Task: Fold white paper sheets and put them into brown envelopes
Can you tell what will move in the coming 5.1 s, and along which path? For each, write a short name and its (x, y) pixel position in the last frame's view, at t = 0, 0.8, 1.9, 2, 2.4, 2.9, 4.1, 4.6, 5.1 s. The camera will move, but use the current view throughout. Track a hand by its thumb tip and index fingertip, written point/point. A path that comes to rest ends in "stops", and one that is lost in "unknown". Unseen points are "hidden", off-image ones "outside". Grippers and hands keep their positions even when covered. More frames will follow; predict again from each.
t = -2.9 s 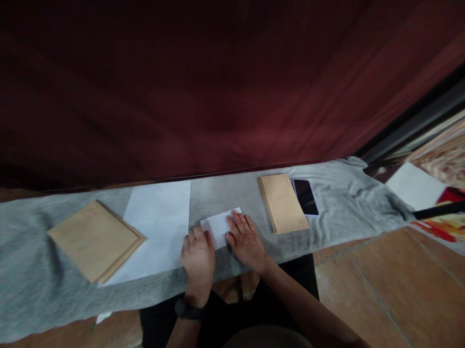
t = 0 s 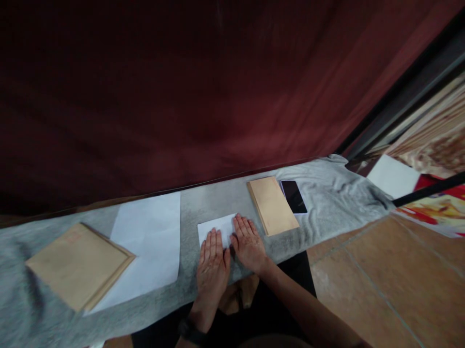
left hand: (225, 253)/(219, 234) (217, 256)/(210, 236) (221, 241)/(214, 224) (220, 242)/(214, 224) (220, 242)/(214, 224) (216, 240)/(201, 224) (216, 251)/(209, 232) (228, 246)/(224, 227) (219, 242)/(211, 225)
right hand: (234, 237)/(234, 220) (232, 261)/(234, 239) (234, 251)/(231, 235) (229, 246)/(226, 231) (227, 238)/(227, 220) (233, 235)/(233, 218) (226, 247)/(224, 229) (235, 243)/(232, 226) (234, 242)/(232, 225)

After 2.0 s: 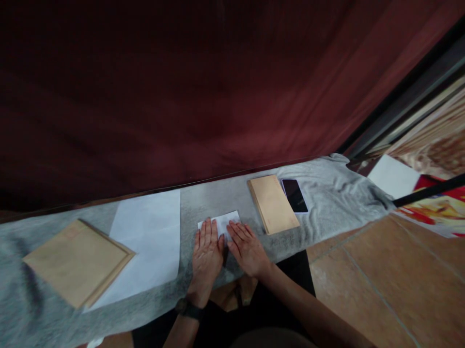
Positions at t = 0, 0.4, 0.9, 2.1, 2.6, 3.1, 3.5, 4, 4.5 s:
left hand: (221, 240)/(215, 222) (221, 240)/(215, 222) (216, 238)/(201, 222) (216, 249)/(210, 230) (228, 244)/(225, 225) (219, 240)/(211, 223) (214, 242)/(205, 225) (214, 241)/(204, 225) (233, 237)/(226, 221)
right hand: (230, 244)/(226, 229) (227, 236)/(227, 219) (233, 233)/(233, 216) (227, 245)/(225, 227) (235, 241)/(232, 224) stops

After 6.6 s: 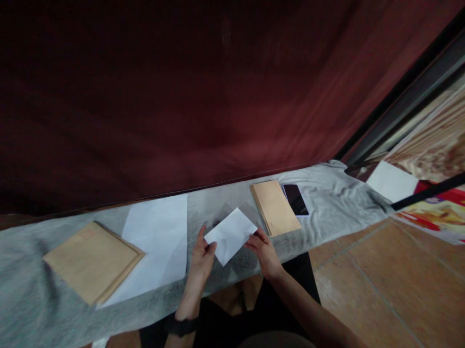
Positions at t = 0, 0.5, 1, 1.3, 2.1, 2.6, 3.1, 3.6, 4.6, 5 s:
right hand: (249, 236)/(246, 229) (234, 260)/(229, 243) (240, 259)/(232, 240) (246, 253)/(245, 233) (227, 238)/(224, 224) (236, 234)/(238, 217) (240, 233)/(243, 218) (241, 233)/(243, 218) (240, 238)/(240, 222) (240, 238)/(244, 221)

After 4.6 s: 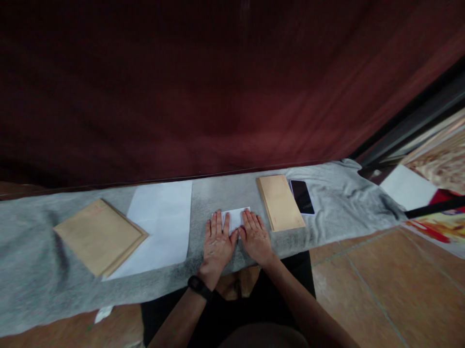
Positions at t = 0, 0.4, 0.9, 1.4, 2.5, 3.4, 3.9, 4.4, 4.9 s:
left hand: (234, 231)/(228, 215) (233, 233)/(226, 216) (224, 235)/(215, 218) (239, 246)/(233, 226) (232, 247)/(230, 227) (240, 240)/(233, 221) stops
right hand: (241, 229)/(243, 214) (241, 229)/(246, 213) (243, 228)/(247, 212) (243, 228)/(246, 211) (243, 248)/(245, 229) (245, 246)/(245, 228) (244, 246)/(245, 229) (245, 245)/(244, 230) (245, 242)/(243, 227)

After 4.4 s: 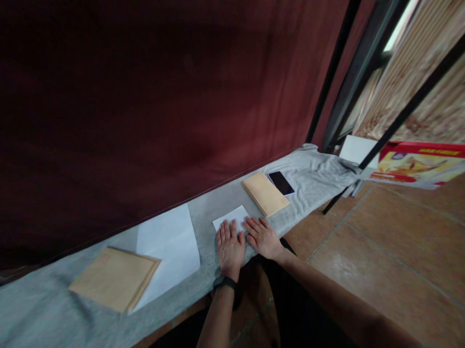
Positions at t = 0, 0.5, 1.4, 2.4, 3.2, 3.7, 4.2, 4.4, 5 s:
folded white paper sheet: (232, 223) (231, 223) (231, 224) (232, 225) (231, 225) (231, 226) (231, 212) (231, 213) (232, 220)
left hand: (241, 234)/(233, 222) (240, 235)/(233, 222) (238, 234)/(234, 223) (227, 233)/(216, 223) (221, 232)/(214, 223) (217, 231)/(209, 219) (220, 223)/(220, 224) (221, 221)/(220, 226) (221, 229)/(219, 227)
right hand: (248, 237)/(243, 225) (248, 236)/(243, 225) (242, 226)/(239, 222) (242, 222)/(243, 208) (241, 230)/(241, 214) (240, 240)/(238, 217) (244, 204)/(242, 203) (245, 201)/(241, 197) (233, 238)/(226, 224)

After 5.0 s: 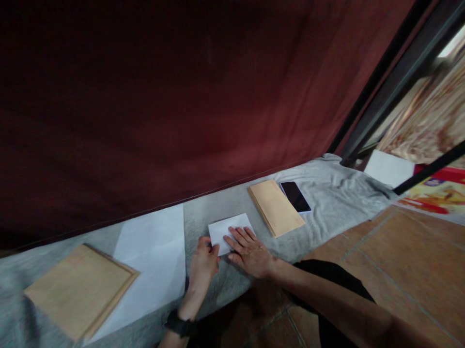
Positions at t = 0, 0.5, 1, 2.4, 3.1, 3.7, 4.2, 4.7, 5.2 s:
left hand: (217, 244)/(215, 240) (232, 241)/(226, 227) (233, 246)/(217, 231) (224, 251)/(218, 231) (241, 262)/(229, 240) (228, 261)/(219, 241) (231, 247)/(225, 229) (228, 243)/(217, 228) (228, 244)/(217, 229)
right hand: (230, 258)/(225, 239) (234, 252)/(228, 237) (243, 240)/(242, 224) (239, 235)/(243, 217) (240, 237)/(241, 218) (242, 248)/(242, 225) (244, 246)/(245, 225) (246, 236)/(244, 222) (243, 230)/(241, 215)

